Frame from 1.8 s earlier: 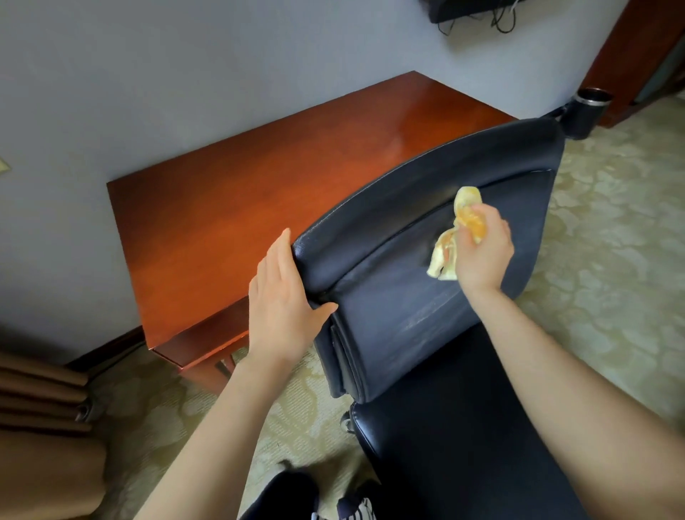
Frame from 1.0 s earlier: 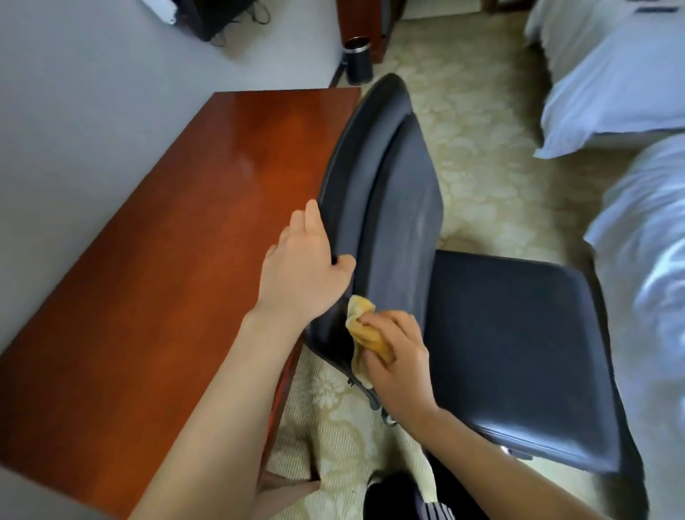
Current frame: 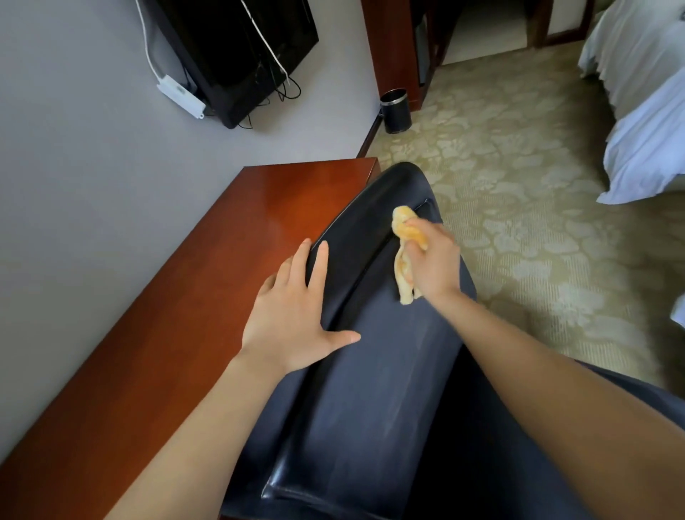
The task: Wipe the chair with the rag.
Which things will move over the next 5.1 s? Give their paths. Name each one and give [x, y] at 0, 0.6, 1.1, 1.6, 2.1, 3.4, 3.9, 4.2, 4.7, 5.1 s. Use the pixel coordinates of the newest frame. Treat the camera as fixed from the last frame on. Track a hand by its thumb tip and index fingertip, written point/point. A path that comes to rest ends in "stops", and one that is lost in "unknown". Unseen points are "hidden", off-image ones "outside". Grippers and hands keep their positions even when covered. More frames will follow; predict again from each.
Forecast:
yellow rag: [405, 242] [397, 231] [355, 358] [420, 214] [418, 188] [397, 260] [339, 417] [369, 427] [329, 396] [351, 484]
black leather office chair: [401, 375] [392, 368] [411, 356] [395, 372] [387, 365] [382, 384] [397, 379] [405, 389] [398, 419] [374, 447]
left hand: [362, 331]/[324, 237] [360, 330]/[324, 232] [349, 313]/[331, 241] [353, 318]/[342, 249] [345, 312]/[347, 247] [345, 306]/[349, 245] [335, 378]/[342, 307] [295, 471]/[286, 380] [263, 488]/[273, 403] [271, 491]/[283, 411]
right hand: [413, 237]/[403, 223] [393, 248]/[397, 226] [363, 359]/[349, 336] [425, 219]/[423, 202] [416, 200]/[417, 179] [400, 285]/[398, 252] [333, 420]/[314, 397] [375, 432]/[351, 409] [328, 414]/[318, 394] [351, 487]/[334, 465]

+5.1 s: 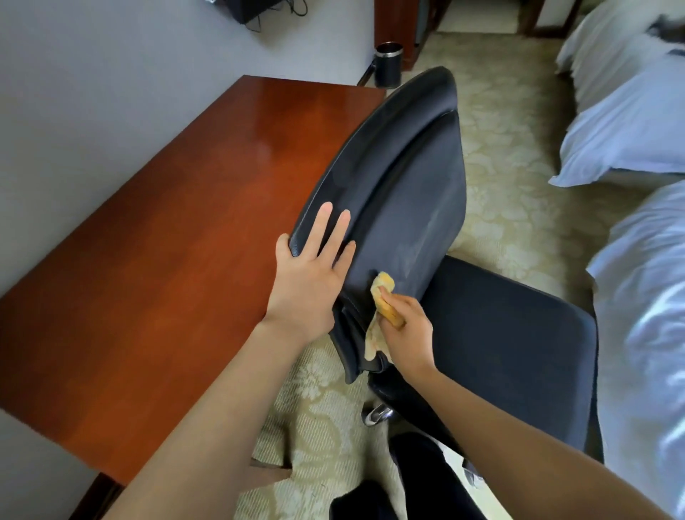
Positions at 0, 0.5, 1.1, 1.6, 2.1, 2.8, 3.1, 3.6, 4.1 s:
yellow rag: [383, 307] [369, 221] [370, 264] [393, 233] [391, 206] [393, 208] [327, 184] [373, 268] [429, 218]
black leather office chair: [420, 263] [424, 257] [417, 288] [411, 299] [406, 288] [408, 298] [403, 295] [418, 272] [415, 286]
left hand: [326, 298]/[346, 234] [335, 291]/[356, 223] [360, 261]/[361, 200] [378, 290]/[371, 249] [376, 276]/[367, 249] [383, 290]/[364, 258] [378, 287]/[335, 259] [373, 286]/[336, 253] [386, 283]/[366, 253]
right hand: [382, 311]/[372, 292] [369, 235]/[364, 207] [382, 276]/[367, 261] [412, 241]/[394, 227] [393, 218]/[385, 204] [401, 215]/[395, 207] [341, 194]/[334, 185] [386, 274]/[377, 277] [436, 222]/[428, 219]

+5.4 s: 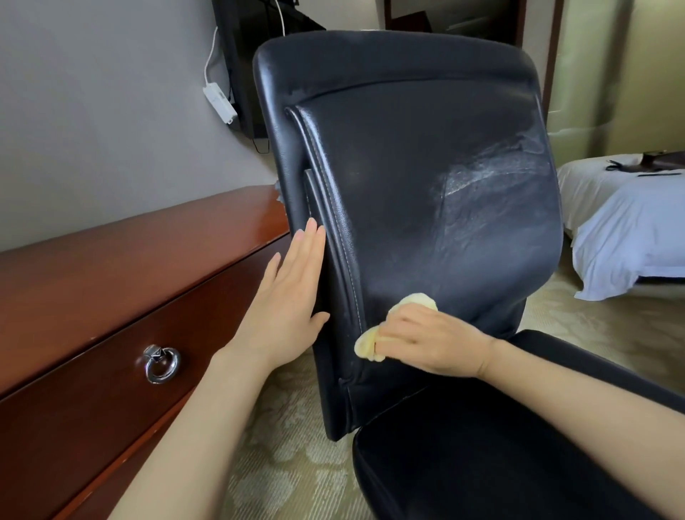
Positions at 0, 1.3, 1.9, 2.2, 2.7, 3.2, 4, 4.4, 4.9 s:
yellow rag: [375, 339] [376, 393] [315, 243] [380, 273] [383, 355] [457, 275] [410, 285] [417, 259] [486, 172]
black leather office chair: [439, 273] [436, 299] [444, 283] [440, 289] [428, 294] [425, 295] [430, 268] [423, 284] [429, 268]
left hand: [326, 313]/[321, 224] [297, 359]/[326, 281] [275, 354]/[298, 279] [278, 357]/[300, 287] [323, 329]/[318, 261] [387, 290]/[380, 216] [388, 277]/[382, 212] stops
right hand: [393, 327]/[381, 338] [398, 406]/[384, 405] [346, 244]/[338, 253] [343, 314]/[342, 317] [371, 407]/[368, 410] [476, 253]/[460, 243] [420, 300]/[408, 287] [437, 248]/[422, 248] [503, 149]/[495, 141]

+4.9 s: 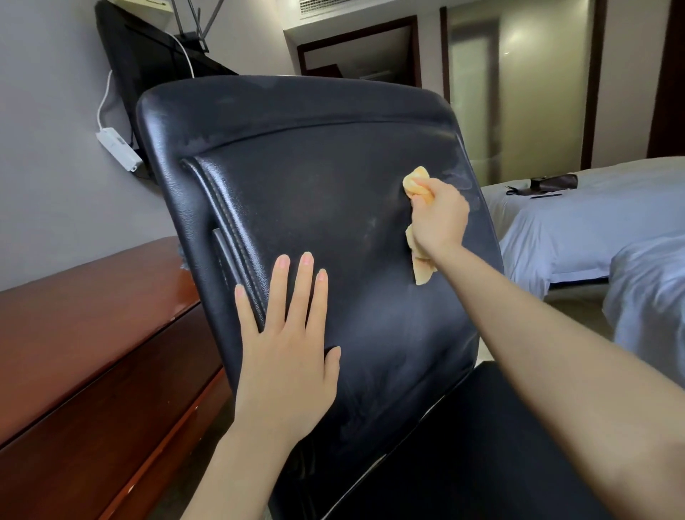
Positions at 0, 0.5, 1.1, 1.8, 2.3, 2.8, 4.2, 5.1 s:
yellow rag: [417, 214] [361, 331] [450, 266] [350, 311] [422, 261] [406, 306] [431, 341] [365, 373]
black leather office chair: [375, 332] [395, 370] [386, 338] [409, 391] [378, 338] [365, 339] [374, 348] [388, 331]
left hand: [329, 350]/[312, 272] [326, 353]/[309, 277] [331, 348]/[313, 272] [322, 354]/[306, 275] [330, 345]/[313, 270] [322, 318]/[312, 259] [342, 316]/[317, 262] [334, 324]/[314, 265]
right hand: [430, 192]/[421, 183] [354, 300]/[342, 293] [471, 239]/[464, 234] [336, 293]/[328, 278] [440, 233]/[429, 222] [409, 277]/[406, 265] [436, 331]/[425, 313] [370, 404]/[360, 371]

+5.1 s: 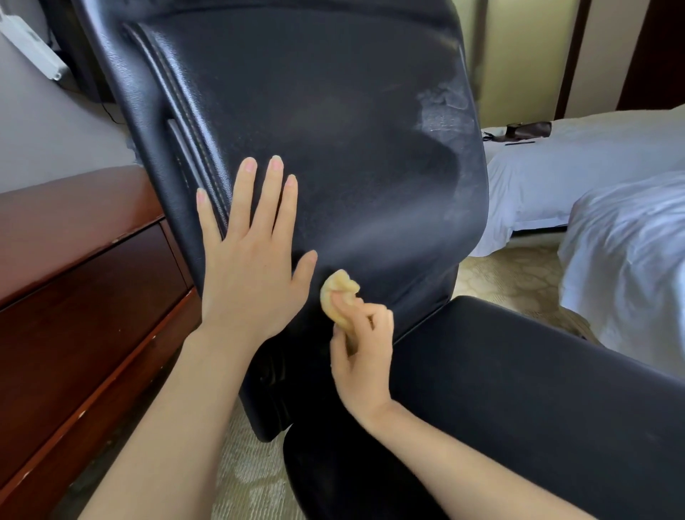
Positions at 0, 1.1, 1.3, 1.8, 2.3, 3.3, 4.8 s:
yellow rag: [338, 298] [456, 274] [459, 267] [583, 234] outside [601, 167] [601, 217]
black leather office chair: [364, 252] [372, 256] [381, 258] [445, 254] [551, 223] [508, 196] [505, 211]
left hand: [306, 245]/[283, 176] [309, 247]/[295, 178] [318, 242]/[305, 176] [398, 212]/[370, 163] [542, 206]/[532, 138] [513, 211]/[511, 156] [504, 245]/[503, 170]
right hand: [343, 329]/[333, 295] [464, 280]/[470, 246] [471, 274]/[470, 239] [614, 243]/[592, 194] outside [580, 191]/[554, 179] [612, 218]/[578, 219]

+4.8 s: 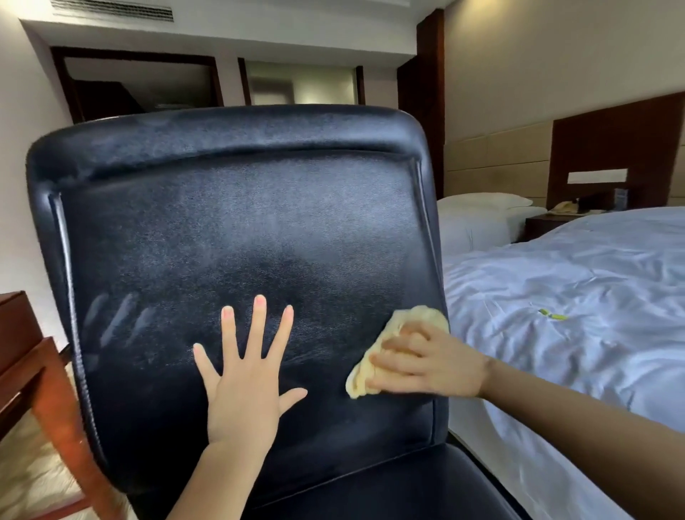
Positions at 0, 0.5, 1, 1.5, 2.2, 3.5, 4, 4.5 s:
yellow rag: [387, 345] [397, 150] [401, 292] [322, 353] [425, 362] [403, 339] [263, 405] [398, 322]
black leather office chair: [300, 354] [301, 340] [298, 349] [284, 366] [284, 366] [274, 371] [278, 364] [282, 365]
left hand: [310, 391]/[286, 310] [307, 382]/[290, 300] [311, 370]/[284, 296] [283, 414]/[274, 305] [278, 410]/[276, 305] [221, 399]/[275, 306] [242, 394]/[270, 310] [223, 397]/[273, 303]
right hand: [397, 345]/[369, 350] [431, 172]/[403, 147] [424, 312]/[403, 289] [332, 379]/[319, 343] [410, 388]/[418, 364] [396, 366]/[412, 327] [285, 413]/[262, 394] [416, 341]/[399, 304]

